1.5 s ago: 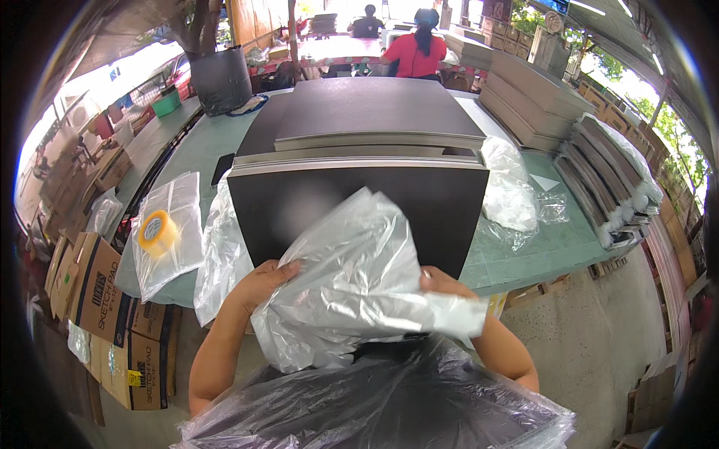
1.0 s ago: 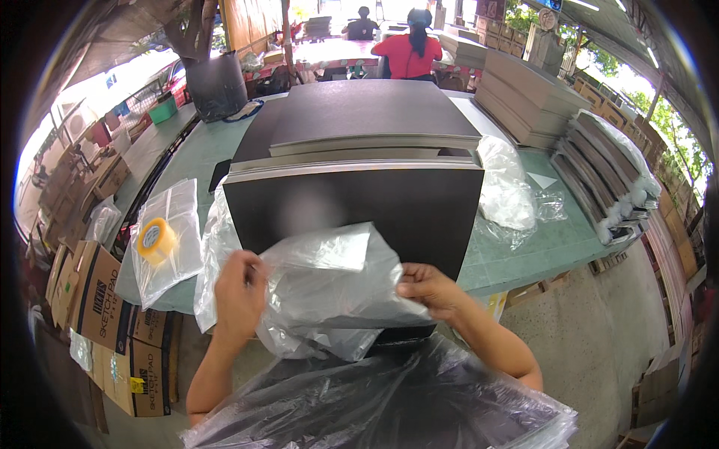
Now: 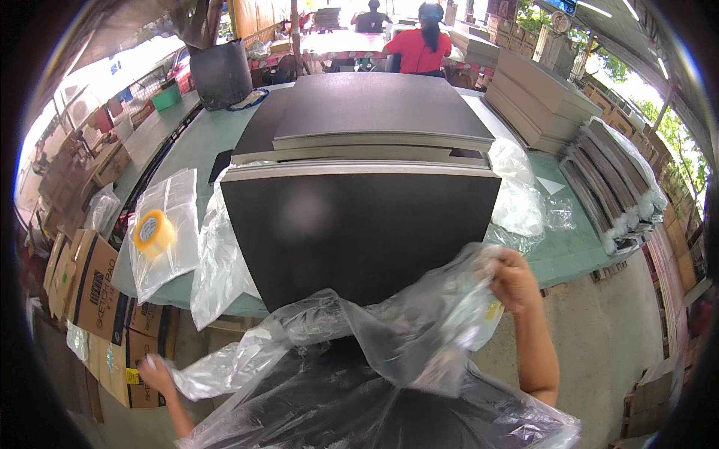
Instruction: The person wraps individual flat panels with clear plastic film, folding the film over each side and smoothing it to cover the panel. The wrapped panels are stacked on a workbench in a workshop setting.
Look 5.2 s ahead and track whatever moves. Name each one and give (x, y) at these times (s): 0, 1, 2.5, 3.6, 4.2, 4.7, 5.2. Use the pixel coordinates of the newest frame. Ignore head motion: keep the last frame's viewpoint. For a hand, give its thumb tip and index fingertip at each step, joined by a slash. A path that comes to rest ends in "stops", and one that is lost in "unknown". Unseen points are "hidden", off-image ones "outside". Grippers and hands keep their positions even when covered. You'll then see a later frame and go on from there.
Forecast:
black and white panel: (359, 241) (359, 241) (359, 241) (359, 241) (359, 241) (359, 241) (341, 302)
bundle of clear plastic bags: (253, 354) (268, 324) (318, 331) (281, 346) (240, 322) (231, 305) (216, 328)
clear plastic bag: (427, 320) (347, 314) (409, 294) (466, 298) (336, 335) (284, 274) (320, 274)
left hand: (158, 356)/(153, 355) (327, 331)/(326, 325) (294, 343)/(294, 339) (343, 399)/(345, 389) (245, 299)/(243, 297) (188, 237)/(183, 218) (206, 259)/(207, 230)
right hand: (493, 259)/(486, 258) (382, 301)/(381, 314) (467, 294)/(466, 279) (498, 245)/(491, 239) (482, 361)/(478, 355) (492, 244)/(485, 215) (534, 243)/(534, 219)

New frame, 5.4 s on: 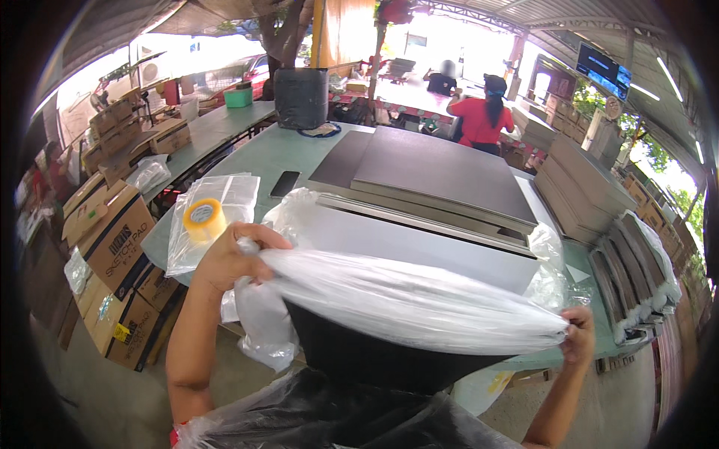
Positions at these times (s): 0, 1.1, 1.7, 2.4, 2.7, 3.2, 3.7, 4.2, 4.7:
black and white panel: (393, 342) (368, 428) (447, 423) stops
bundle of clear plastic bags: (264, 323) (284, 349) (370, 330) (391, 356) (377, 359) (283, 350) (285, 326) (245, 279) (322, 358)
clear plastic bag: (410, 303) (369, 427) (447, 423) stops
clear plastic bag: hidden hidden hidden hidden hidden (452, 361) (399, 352) (366, 326) (435, 353)
left hand: (265, 277)/(279, 250) (335, 403)/(343, 399) (379, 347)/(373, 324) (386, 350)/(389, 314) (403, 361)/(404, 324) (223, 344)/(224, 339) (366, 342)/(366, 337) (327, 287)/(324, 264) (397, 352)/(402, 352)
right hand: (560, 333)/(563, 317) (416, 428)/(403, 414) (410, 338)/(405, 316) (411, 339)/(407, 353) (409, 338)/(396, 350) (530, 320)/(515, 328) (418, 348)/(423, 353) (438, 352)/(443, 358) (443, 341)/(414, 342)

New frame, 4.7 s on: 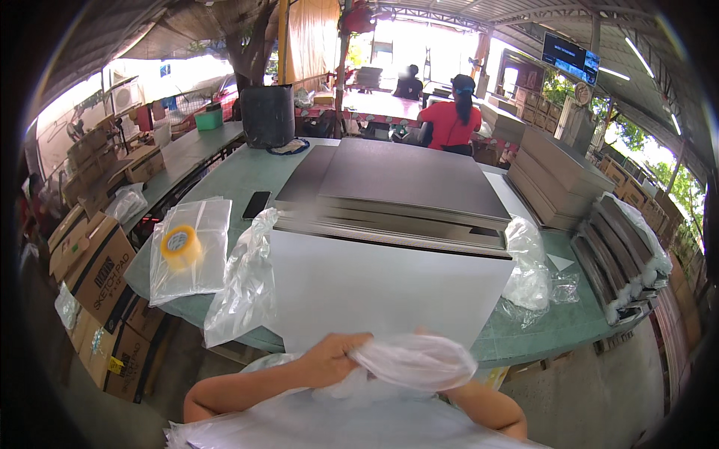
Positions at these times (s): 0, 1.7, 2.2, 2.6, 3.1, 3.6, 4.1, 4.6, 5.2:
black and white panel: (382, 303) (382, 303) (376, 331) (376, 355) (381, 425) outside (386, 446) stops
bundle of clear plastic bags: (298, 376) (243, 345) (237, 334) (214, 329) (256, 358) (305, 385) (348, 354) (353, 369) (352, 368)
clear plastic bag: (410, 361) (346, 311) (385, 289) (381, 344) (382, 425) outside (386, 446) stops
left hand: (370, 364)/(375, 364) (225, 279)/(222, 265) (242, 269)/(267, 233) (222, 305)/(234, 283) (312, 373)/(318, 373) outside (391, 377)/(399, 333) (333, 336)/(340, 320) (375, 367)/(381, 332)
right hand: (417, 350)/(390, 353) (500, 306)/(499, 286) (542, 304)/(533, 286) (505, 327)/(502, 304) (427, 414)/(426, 413) outside (367, 376)/(360, 360) (413, 393)/(406, 385) (402, 359)/(407, 355)

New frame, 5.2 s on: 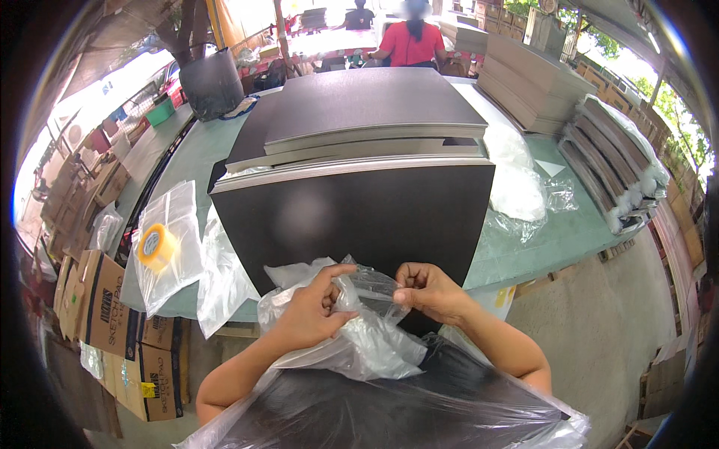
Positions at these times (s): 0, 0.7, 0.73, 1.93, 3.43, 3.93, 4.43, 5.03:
black and white panel: (359, 236) (359, 236) (359, 236) (359, 236) (359, 236) (359, 236) (359, 236) (358, 284)
bundle of clear plastic bags: (337, 326) (239, 339) (234, 345) (206, 319) (214, 279) (234, 325) (252, 345) (197, 321)
clear plastic bag: hidden (420, 275) (415, 277) (309, 276) (373, 280) (405, 292) (350, 259) (322, 260)
left hand: (363, 320)/(361, 277) (168, 348)/(165, 347) (166, 334)/(161, 330) (201, 266)/(200, 257) (281, 340)/(282, 335) (288, 356)/(286, 352) (237, 307)/(237, 300) (219, 262)/(208, 230)
right hand: (389, 306)/(395, 300) (499, 245)/(491, 245) (484, 252)/(475, 252) (406, 331)/(405, 331) (493, 274)/(489, 260) (477, 264)/(466, 240) (521, 202)/(516, 181) (529, 231)/(517, 193)

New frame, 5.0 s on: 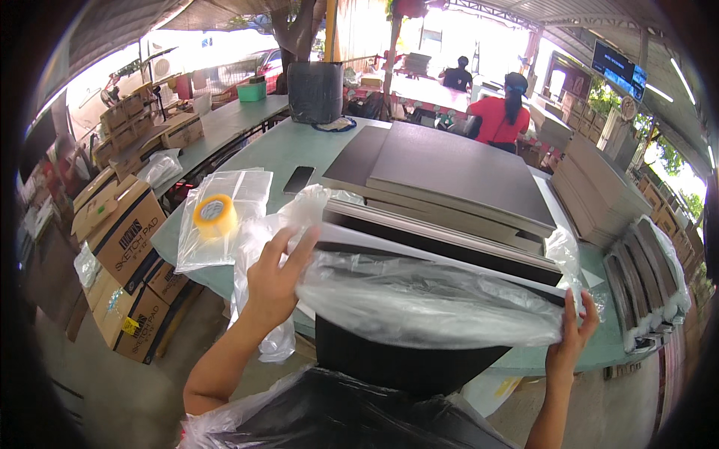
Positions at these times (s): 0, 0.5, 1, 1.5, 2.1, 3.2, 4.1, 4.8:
black and white panel: (416, 331) (408, 345) (385, 409) (355, 441) (394, 432) stops
bundle of clear plastic bags: (261, 309) (276, 347) (270, 344) (266, 343) (387, 357) (359, 353) (374, 370) (268, 354)
clear plastic bag: (427, 303) (412, 338) (385, 409) (355, 440) (394, 432) stops
left hand: (306, 265)/(316, 234) (279, 306)/(294, 287) (309, 386)/(307, 381) (343, 399)/(349, 395) (406, 355)/(403, 332) (426, 373)/(437, 343) (412, 358)/(424, 333) (190, 328)/(192, 327)
right hand: (567, 329)/(570, 295) (532, 363)/(529, 346) (454, 396)/(452, 394) (432, 424)/(422, 414) (417, 361)/(417, 334) (415, 367)/(421, 369) (446, 346)/(438, 349) (559, 338)/(551, 339)

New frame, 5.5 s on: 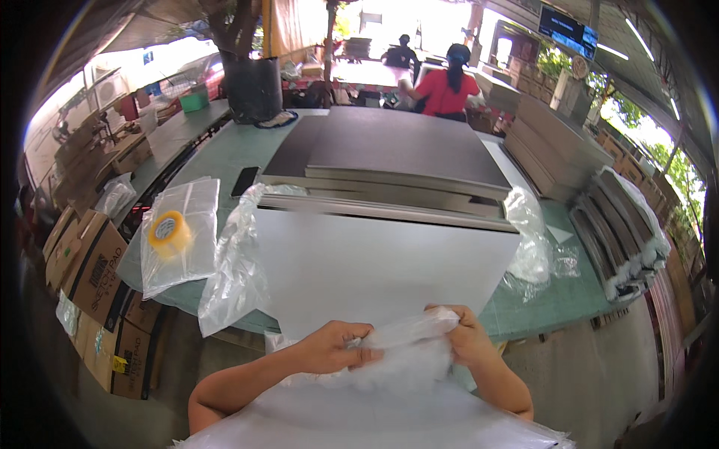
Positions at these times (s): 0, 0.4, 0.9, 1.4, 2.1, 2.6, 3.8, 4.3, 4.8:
black and white panel: (380, 281) (380, 281) (380, 281) (380, 281) (380, 281) (380, 281) (378, 387) (368, 444) (364, 444)
bundle of clear plastic bags: (326, 370) (294, 385) (282, 365) (270, 328) (254, 329) (260, 373) hidden (249, 393) hidden
clear plastic bag: (407, 342) (411, 384) (403, 365) (447, 336) (440, 321) (426, 299) (379, 386) (367, 442) (363, 441)
left hand: (376, 354)/(375, 355) (359, 373)/(367, 376) (309, 345)/(302, 332) (325, 374)/(321, 361) (301, 370)/(301, 362) (253, 340)/(255, 332) (280, 356)/(285, 357) (278, 384)/(277, 384) (281, 362)/(278, 363)
right hand: (420, 345)/(408, 332) (464, 397)/(440, 396) (486, 406)/(481, 384) (516, 300)/(520, 288) (527, 282)/(517, 266) (568, 244)/(580, 223) (449, 368)/(445, 366) (461, 367)/(456, 367) (448, 374)/(447, 372)

